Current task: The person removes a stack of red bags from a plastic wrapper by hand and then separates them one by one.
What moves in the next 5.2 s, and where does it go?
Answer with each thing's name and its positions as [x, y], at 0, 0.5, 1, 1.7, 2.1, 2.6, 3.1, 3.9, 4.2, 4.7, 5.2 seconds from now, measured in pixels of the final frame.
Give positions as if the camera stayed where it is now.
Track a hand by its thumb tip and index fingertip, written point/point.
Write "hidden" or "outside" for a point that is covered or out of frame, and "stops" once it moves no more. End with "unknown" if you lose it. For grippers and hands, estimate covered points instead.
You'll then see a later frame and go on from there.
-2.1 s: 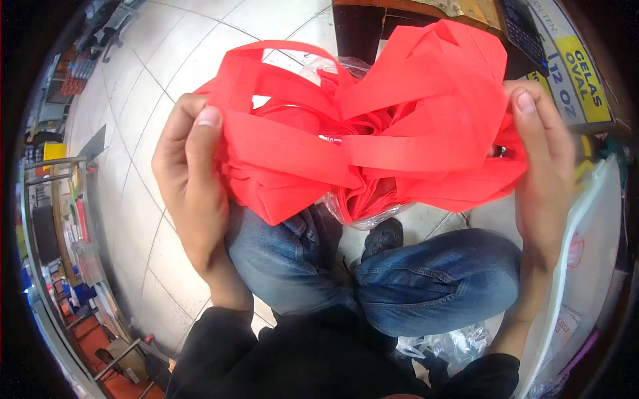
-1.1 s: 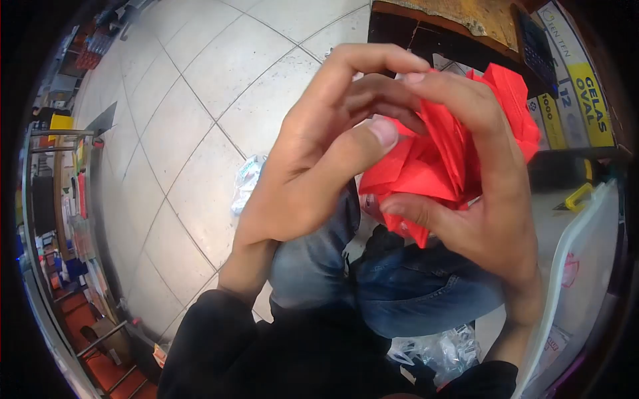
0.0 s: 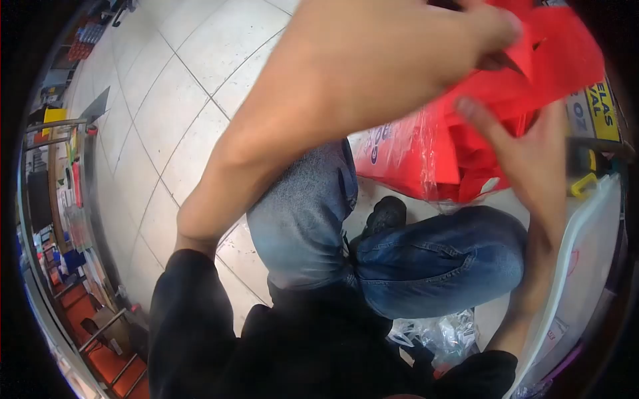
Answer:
stack of red fabric bags: [489, 110] [485, 122] [459, 123] [447, 108] [428, 86] [410, 86] [398, 75] [405, 85] [406, 85] [416, 85] [422, 86]
clear plastic wrapper: [399, 155] [459, 212] [424, 182] [398, 166] [411, 157] [397, 144] [389, 149] [410, 144] [412, 149] stops
left hand: [532, 62]/outside [457, 141]/[481, 77] [359, 106]/[371, 64] [374, 100]/[347, 61] [377, 105]/[375, 79] [327, 117]/[330, 76] [368, 113]/[358, 72] [313, 67]/[326, 66] [318, 69]/[338, 72] [379, 116]/[345, 82] [277, 79]/[309, 82]
right hand: [470, 103]/[505, 56] [504, 64]/[511, 26] [511, 67]/[514, 49] [430, 176]/[445, 173] [417, 91]/[425, 96] [427, 86]/[418, 87] [402, 91]/[394, 99] [456, 91]/[448, 98] [446, 93]/[438, 93] [433, 96]/[428, 96] [436, 96]/[429, 97]

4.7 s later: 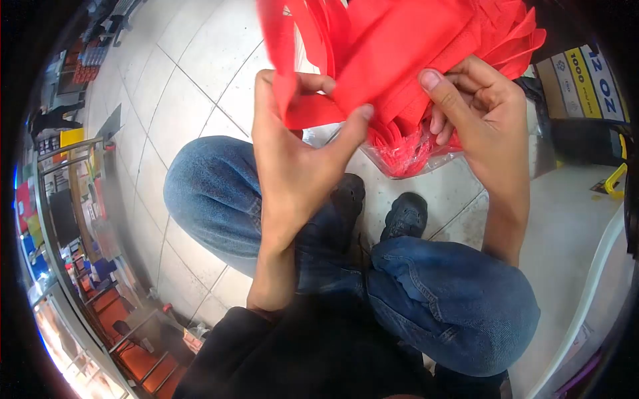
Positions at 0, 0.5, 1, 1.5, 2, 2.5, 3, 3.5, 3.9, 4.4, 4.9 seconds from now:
stack of red fabric bags: [399, 70] [401, 69] [412, 33] [410, 40] [409, 42] [406, 40] [390, 43] [406, 37] [399, 51] [416, 62] [405, 35]
clear plastic wrapper: [404, 160] [406, 159] [400, 155] [406, 157] [403, 156] [403, 161] [400, 159] [405, 158] [408, 156] [415, 147] [399, 154]
left hand: [360, 115]/[307, 82] [213, 104]/[252, 97] [195, 141]/[150, 135] [353, 95]/[297, 26] [254, 87]/[138, 36] [382, 86]/[358, 45] [353, 35]/[356, 27] [405, 91]/[398, 32] [369, 31]/[362, 32] [242, 41]/outside [413, 76]/[397, 9]
right hand: [423, 80]/[420, 81] [426, 81]/[420, 83] [413, 85]/[407, 80] [413, 84]/[404, 80] [416, 80]/[406, 78] [397, 83]/[399, 98] [394, 105]/[387, 86] [390, 95]/[401, 84] [423, 73]/[420, 78] [469, 62]/[457, 54] [411, 76]/[418, 78]

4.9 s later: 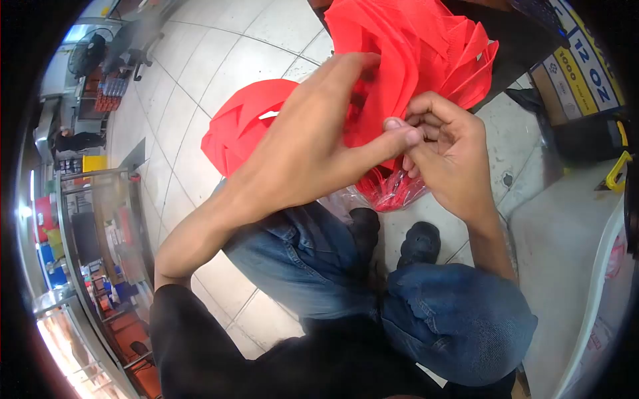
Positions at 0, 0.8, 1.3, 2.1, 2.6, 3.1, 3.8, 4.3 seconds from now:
stack of red fabric bags: [384, 90] [395, 87] [386, 93] [387, 104] [387, 81] [382, 104] [372, 105] [361, 82]
clear plastic wrapper: [389, 192] [403, 185] [399, 185] [400, 183] [389, 191] [409, 187] [402, 194] [351, 200]
left hand: [393, 126]/[376, 67] [387, 94]/[380, 63] [366, 97]/[364, 64] [244, 77]/[209, 28] [381, 105]/[341, 27] [280, 83]/outside [256, 87]/[283, 87] [380, 115]/[361, 97]
right hand: [394, 125]/[400, 125] [403, 125]/[405, 119] [404, 122]/[408, 117] [412, 116]/[416, 116] [376, 151]/[374, 130] [413, 115]/[441, 94] [414, 116]/[428, 112] [360, 178]/[363, 145]

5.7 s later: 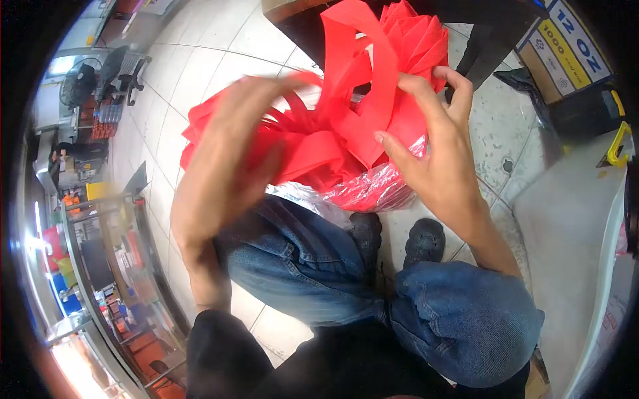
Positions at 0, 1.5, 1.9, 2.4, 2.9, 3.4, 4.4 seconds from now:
stack of red fabric bags: [339, 120] [348, 114] [354, 127] [359, 122] [350, 122] [351, 129] [359, 113]
clear plastic wrapper: [374, 188] [373, 187] [385, 183] [392, 180] [387, 180] [383, 181] [399, 174]
left hand: [281, 147]/[302, 83] [376, 143]/[345, 100] [318, 109]/[325, 101] [302, 101]/[314, 101] [278, 49]/[334, 86] [376, 107]/[363, 84] [227, 38]/[269, 35]
right hand: [391, 134]/[400, 82] [398, 128]/[401, 85] [417, 122]/[431, 82] [429, 120]/[442, 83] [422, 120]/[435, 82] [413, 123]/[424, 81] [440, 122]/[446, 76]

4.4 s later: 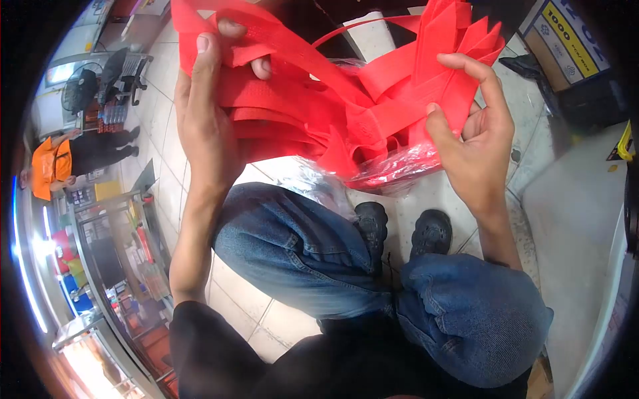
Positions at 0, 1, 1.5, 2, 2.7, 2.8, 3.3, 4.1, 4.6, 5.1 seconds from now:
stack of red fabric bags: [344, 105] [338, 102] [353, 101] [373, 98] [368, 108] [364, 105] [358, 110] [342, 132] [344, 117] [365, 102]
clear plastic wrapper: [394, 167] [375, 170] [374, 171] [400, 165] [405, 166] [404, 166] [397, 170] [368, 181] [406, 172] [378, 182]
left hand: [200, 42]/[245, 32] [358, 133]/[358, 109] [357, 100]/[359, 97] [334, 87]/[322, 74] [164, 48]/[203, 45] [251, 52]/[262, 75] [313, 49]/[308, 68] [361, 78]/outside [225, 90]/[224, 68] [407, 133]/[380, 86]
right hand: [438, 110]/[441, 60] [413, 116]/[424, 62] [386, 132]/[422, 55] [438, 110]/[503, 44] [449, 103]/[476, 66] [448, 101]/[464, 71] [444, 94]/[447, 75] [407, 119]/[404, 93] [487, 101]/[479, 87] [406, 123]/[413, 114]

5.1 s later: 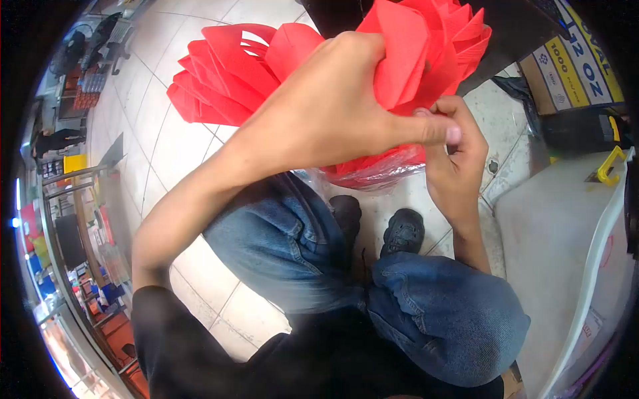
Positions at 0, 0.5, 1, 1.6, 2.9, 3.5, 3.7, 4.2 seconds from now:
stack of red fabric bags: [384, 90] [382, 111] [394, 111] [385, 111] [378, 104] [389, 110] [388, 107] [390, 113]
clear plastic wrapper: [379, 172] [407, 182] [412, 186] [411, 191] [386, 190] [400, 185] [397, 184] [394, 183]
left hand: [427, 126]/[404, 78] [332, 47]/[304, 17] [325, 34]/[306, 16] [238, 75]/[248, 71] [364, 32]/[338, 7] [337, 46]/[331, 13] [320, 58]/[324, 12] [380, 102]/[383, 56]
right hand: [418, 118]/[425, 110] [478, 140]/[483, 125] [482, 157]/[488, 157] [496, 153]/[489, 138] [421, 153]/[438, 142] [462, 140]/[455, 120] [471, 139]/[460, 116] [478, 134]/[469, 105]

